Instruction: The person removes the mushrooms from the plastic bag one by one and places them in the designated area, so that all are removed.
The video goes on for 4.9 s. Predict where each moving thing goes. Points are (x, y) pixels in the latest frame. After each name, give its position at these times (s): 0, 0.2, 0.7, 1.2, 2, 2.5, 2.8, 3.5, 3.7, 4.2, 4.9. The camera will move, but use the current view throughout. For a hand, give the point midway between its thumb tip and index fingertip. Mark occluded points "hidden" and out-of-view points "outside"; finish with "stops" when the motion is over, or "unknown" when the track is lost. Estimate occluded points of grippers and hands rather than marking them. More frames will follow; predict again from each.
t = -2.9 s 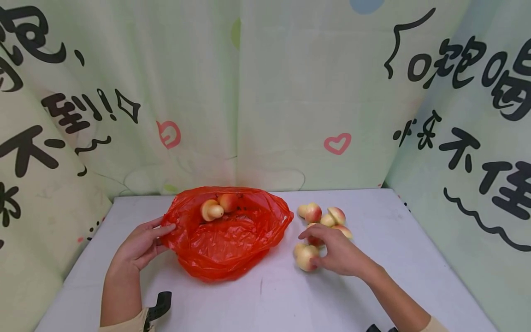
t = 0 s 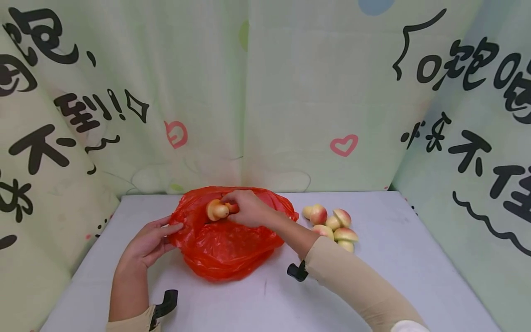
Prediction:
cream mushroom with red-tinged cap: (217, 210) (217, 210) (217, 210) (213, 211) (211, 212) (211, 214) (211, 214) (210, 218) (209, 221) (213, 224) (233, 222)
right hand: (232, 209) (230, 209) (223, 208) (218, 207) (217, 216) (216, 213) (216, 214) (214, 215) (214, 218) (217, 225) (235, 224)

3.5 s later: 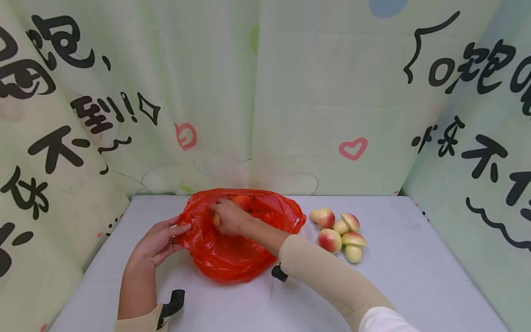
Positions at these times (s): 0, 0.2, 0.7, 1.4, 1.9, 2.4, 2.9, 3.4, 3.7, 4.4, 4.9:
cream mushroom with red-tinged cap: (217, 219) (217, 222) (220, 226) (241, 224) (252, 227) (263, 240) (272, 251) (281, 262) (287, 268) (297, 273) (301, 274)
right hand: (221, 217) (221, 220) (224, 227) (242, 226) (252, 228) (262, 241) (271, 251) (280, 261) (285, 268) (296, 274) (301, 274)

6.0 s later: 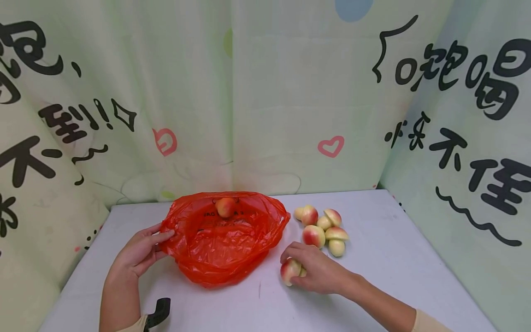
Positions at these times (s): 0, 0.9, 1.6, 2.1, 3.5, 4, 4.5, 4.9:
right hand: (290, 270) (277, 242) (261, 223) (250, 214) (225, 209) (227, 203) (225, 205) (224, 207)

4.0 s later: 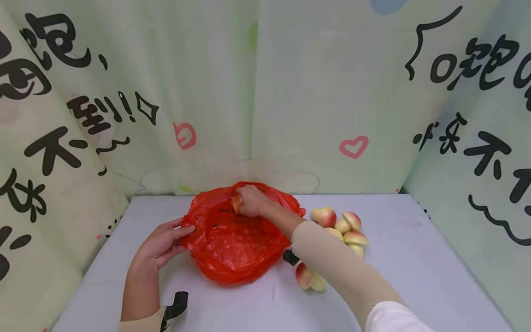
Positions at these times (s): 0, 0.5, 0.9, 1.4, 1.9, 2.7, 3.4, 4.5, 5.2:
cream mushroom with red-tinged cap: (237, 203) (236, 204) (236, 204) (236, 205) (238, 210) (244, 218) (260, 220) (305, 229) (333, 244)
right hand: (243, 200) (241, 202) (240, 204) (241, 204) (241, 209) (247, 220) (263, 222) (306, 232) (335, 247)

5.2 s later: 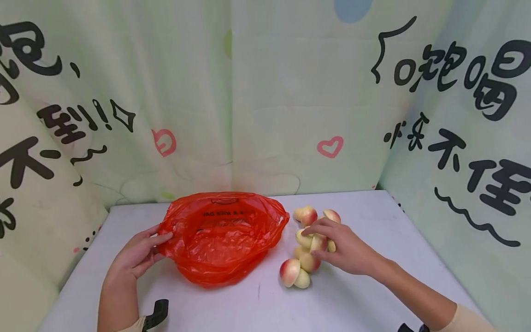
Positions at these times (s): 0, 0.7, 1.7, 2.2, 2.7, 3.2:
cream mushroom with red-tinged cap: (313, 241) (332, 256) (340, 266) (337, 266) stops
right hand: (315, 243) (332, 257) (338, 264) (336, 264) stops

